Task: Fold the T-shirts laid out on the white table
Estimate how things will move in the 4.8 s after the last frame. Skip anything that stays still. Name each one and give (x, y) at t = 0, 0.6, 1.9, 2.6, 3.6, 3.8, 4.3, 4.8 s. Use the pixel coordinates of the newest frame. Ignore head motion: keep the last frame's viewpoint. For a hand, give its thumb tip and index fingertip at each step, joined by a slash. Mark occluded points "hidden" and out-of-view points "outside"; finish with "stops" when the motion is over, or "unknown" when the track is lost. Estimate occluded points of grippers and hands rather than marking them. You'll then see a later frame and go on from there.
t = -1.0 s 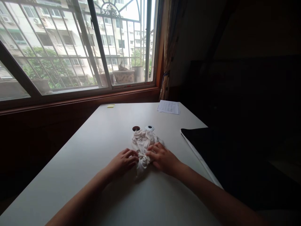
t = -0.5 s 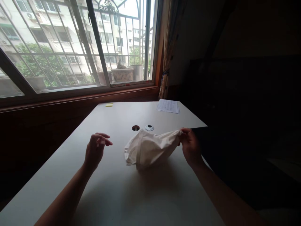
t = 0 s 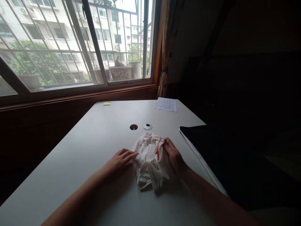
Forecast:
white T-shirt: (150, 162) (152, 153) (156, 147) (155, 153) (157, 149) (158, 150) (160, 148) (155, 147)
left hand: (132, 164)/(139, 155) (102, 141)/(104, 140) (97, 135)/(98, 134) (139, 187)/(149, 177) (121, 156)/(126, 148) (119, 151)/(122, 149) (118, 146)/(120, 147) (119, 147)/(119, 148)
right hand: (163, 143)/(161, 147) (198, 130)/(196, 138) (212, 127)/(203, 131) (143, 174)/(137, 158) (186, 133)/(187, 131) (183, 139)/(177, 132) (151, 168)/(144, 161) (158, 157)/(156, 155)

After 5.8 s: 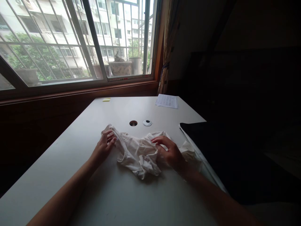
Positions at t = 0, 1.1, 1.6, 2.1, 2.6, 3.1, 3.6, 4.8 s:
white T-shirt: (147, 154) (145, 165) (141, 167) (135, 174) (136, 176) (135, 175) (135, 166) (148, 166)
left hand: (115, 139)/(113, 133) (114, 143)/(117, 143) (120, 144)/(120, 138) (129, 160)/(134, 146) (132, 159)/(135, 145) (114, 140)/(115, 136) (97, 132)/(96, 131) (137, 178)/(144, 164)
right hand: (157, 145)/(152, 143) (161, 173)/(153, 173) (149, 167)/(146, 160) (154, 149)/(155, 149) (150, 152)/(150, 151) (154, 151)/(155, 150) (177, 132)/(178, 129) (164, 140)/(159, 138)

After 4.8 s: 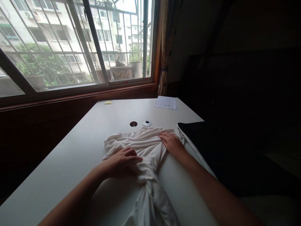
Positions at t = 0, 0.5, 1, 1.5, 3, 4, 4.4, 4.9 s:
white T-shirt: (147, 163) (141, 148) (141, 147) (139, 146) (140, 144) (140, 143) (141, 143) (142, 141)
left hand: (136, 173)/(143, 161) (102, 139)/(103, 140) (127, 155)/(138, 149) (126, 155)/(132, 153) (120, 148)/(119, 151) (120, 149)/(118, 152) (120, 149)/(124, 146) (131, 158)/(135, 157)
right hand: (163, 139)/(158, 138) (171, 137)/(164, 133) (146, 154)/(140, 146) (149, 151)/(147, 151) (150, 152)/(143, 149) (149, 154)/(146, 149) (147, 161)/(143, 151) (147, 154)/(146, 155)

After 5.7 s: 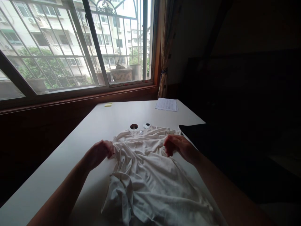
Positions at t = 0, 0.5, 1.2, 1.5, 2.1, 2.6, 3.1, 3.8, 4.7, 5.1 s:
white T-shirt: (148, 173) (146, 170) (140, 169) (140, 172) (141, 170) (141, 171) (138, 155) (143, 161) (145, 183) (145, 179)
left hand: (104, 139)/(109, 152) (118, 147)/(116, 139) (98, 140)/(100, 138) (93, 138)/(93, 136) (99, 139)/(100, 136) (104, 150)/(106, 143) (103, 114)/(102, 107) (100, 206)/(112, 188) outside outside
right hand: (169, 136)/(165, 146) (153, 163)/(149, 159) (151, 172)/(145, 169) (153, 152)/(150, 153) (166, 151)/(163, 146) (153, 141)/(154, 138) (158, 110)/(157, 107) outside/(177, 218) outside outside

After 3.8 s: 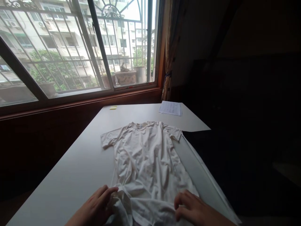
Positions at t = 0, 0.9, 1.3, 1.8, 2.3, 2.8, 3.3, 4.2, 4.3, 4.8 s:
white T-shirt: (147, 168) (149, 190) (148, 186) (143, 188) (141, 179) (138, 177) (140, 174) (142, 167) stops
left hand: (108, 208)/(118, 192) outside outside unknown
right hand: outside/(178, 225) outside outside (198, 210)/(196, 212) (164, 138)/(162, 134) (165, 144)/(166, 137) (148, 134)/(147, 130) (153, 130)/(155, 125) (158, 128)/(159, 125) (161, 129)/(161, 126)

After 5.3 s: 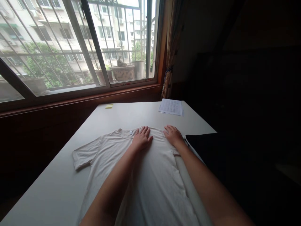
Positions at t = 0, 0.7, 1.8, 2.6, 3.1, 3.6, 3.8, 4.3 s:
white T-shirt: (141, 173) (140, 176) (133, 194) (132, 196) (135, 189) (133, 189) (133, 189) (127, 188)
left hand: (152, 137)/(151, 129) (143, 139)/(144, 132) (106, 214)/(113, 191) (107, 209)/(112, 185) (120, 151)/(116, 141) (116, 152)/(112, 142) (114, 151)/(110, 141) (108, 150)/(105, 141)
right hand: (165, 131)/(164, 127) (169, 132)/(169, 128) (149, 194)/(147, 172) (156, 163)/(156, 150) (152, 150)/(153, 140) (142, 152)/(140, 141) (141, 151)/(140, 140) (158, 147)/(156, 140)

